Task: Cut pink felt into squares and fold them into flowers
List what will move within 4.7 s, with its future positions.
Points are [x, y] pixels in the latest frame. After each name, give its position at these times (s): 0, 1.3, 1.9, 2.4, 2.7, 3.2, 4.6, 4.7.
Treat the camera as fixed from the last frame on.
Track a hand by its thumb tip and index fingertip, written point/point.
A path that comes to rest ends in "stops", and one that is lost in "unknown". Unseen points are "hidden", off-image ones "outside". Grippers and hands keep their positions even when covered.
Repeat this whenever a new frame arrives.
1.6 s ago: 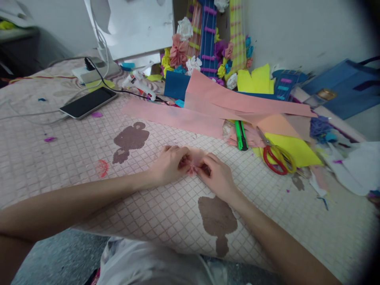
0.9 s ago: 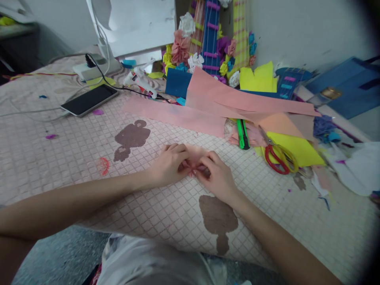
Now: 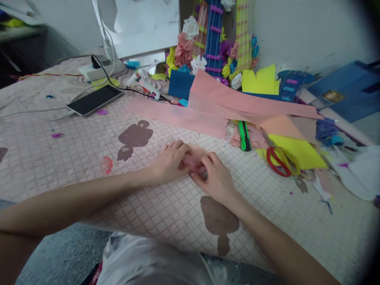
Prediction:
left hand: [187, 165]/[188, 159] [195, 174]/[192, 163] [195, 174]/[193, 161] [179, 150]/[180, 142] [182, 153]/[182, 146] [189, 165]/[187, 143] [186, 152]/[182, 150] [186, 152]/[182, 151]
right hand: [193, 173]/[199, 167] [204, 166]/[208, 161] [200, 167]/[203, 161] [204, 163]/[207, 159] [210, 153]/[211, 149] [200, 154]/[206, 153] [202, 153]/[204, 150] [203, 152]/[202, 147]

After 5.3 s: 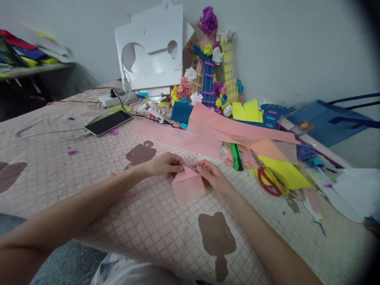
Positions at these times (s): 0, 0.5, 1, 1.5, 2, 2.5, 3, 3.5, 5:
left hand: [187, 171]/[184, 171] [190, 165]/[182, 171] [188, 170]/[184, 171] [188, 171]/[184, 173] [191, 169]/[184, 174] [188, 176]/[186, 173] [183, 170]/[182, 165] [169, 184]/[179, 186] [178, 179]/[181, 181]
right hand: [196, 169]/[195, 169] [193, 172]/[196, 175] [191, 172]/[194, 175] [186, 175]/[191, 179] [184, 178]/[190, 181] [189, 172]/[196, 177] [200, 173]/[200, 168] [203, 198]/[193, 196] [204, 187]/[196, 184]

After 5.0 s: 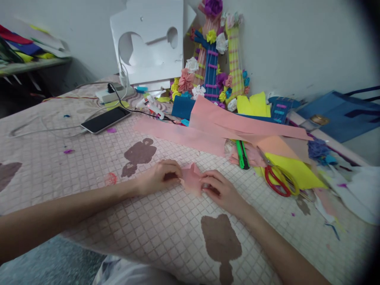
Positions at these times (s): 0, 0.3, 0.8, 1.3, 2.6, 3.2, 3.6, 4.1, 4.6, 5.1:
left hand: [179, 179]/[182, 181] [181, 179]/[182, 181] [181, 180]/[183, 181] [185, 179]/[185, 180] [187, 182]/[186, 182] [184, 176]/[183, 179] [184, 179]/[184, 181] [183, 181]/[185, 184] stops
right hand: [207, 188]/[199, 184] [206, 192]/[199, 187] [203, 188]/[199, 188] [207, 198]/[200, 187] [200, 186]/[197, 185] [201, 205]/[197, 189] [202, 189]/[201, 189] [201, 187]/[200, 189] [199, 185]/[199, 188] [199, 183]/[199, 186]

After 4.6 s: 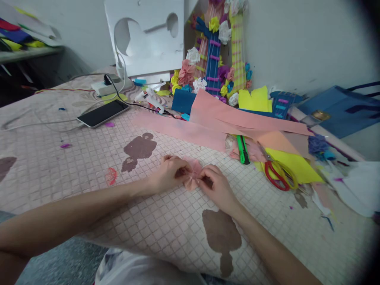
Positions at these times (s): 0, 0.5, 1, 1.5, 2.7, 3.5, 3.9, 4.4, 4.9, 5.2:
left hand: [186, 177]/[190, 174] [185, 176]/[190, 175] [185, 177]/[190, 174] [185, 177]/[190, 171] [184, 176]/[185, 175] [184, 176]/[188, 174] [187, 181]/[187, 177] [187, 194]/[187, 176] [176, 164]/[181, 162] [193, 184]/[195, 184]
right hand: [200, 179]/[200, 183] [200, 178]/[200, 180] [198, 177]/[199, 180] [198, 178]/[198, 179] [198, 178]/[198, 180] [197, 177]/[197, 178] [194, 182]/[196, 179] [193, 182]/[195, 179] [190, 183]/[195, 179] [191, 184]/[196, 178]

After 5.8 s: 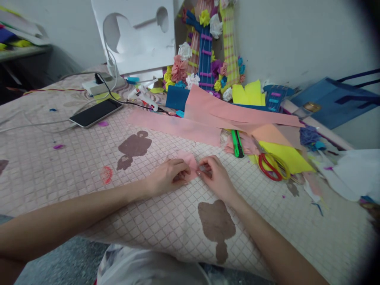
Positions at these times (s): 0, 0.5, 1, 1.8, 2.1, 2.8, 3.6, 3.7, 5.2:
left hand: [184, 181]/[188, 179] [175, 159]/[176, 156] [177, 160]/[181, 161] [179, 165]/[184, 163] [179, 165]/[184, 162] [187, 159]/[186, 162] [188, 157]/[187, 159] [190, 157]/[189, 158] [190, 159]/[182, 161]
right hand: [201, 172]/[200, 167] [202, 168]/[200, 166] [202, 169]/[197, 166] [190, 157]/[188, 157] [191, 160]/[190, 160] [191, 157]/[194, 159] stops

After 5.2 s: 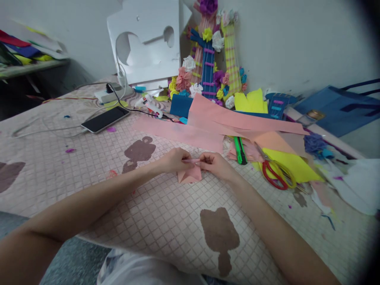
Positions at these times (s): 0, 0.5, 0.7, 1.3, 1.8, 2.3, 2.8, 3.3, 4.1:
small pink felt square: [190, 172] [189, 172] [190, 172] [190, 170] [189, 167] [189, 169] [190, 167] [199, 178] [201, 178]
left hand: [193, 165]/[185, 167] [188, 165]/[182, 166] [190, 165]/[184, 166] [194, 165]/[186, 167] [192, 164]/[182, 164] [192, 165]/[181, 165] [189, 165]/[189, 160] [183, 166]/[187, 162] [193, 188]/[194, 185]
right hand: [195, 164]/[199, 166] [196, 159]/[199, 163] [196, 159]/[200, 164] [198, 158]/[201, 163] [196, 168]/[201, 172] [196, 163]/[197, 162] [197, 158]/[201, 161] [214, 173]/[217, 172] [211, 187]/[207, 188]

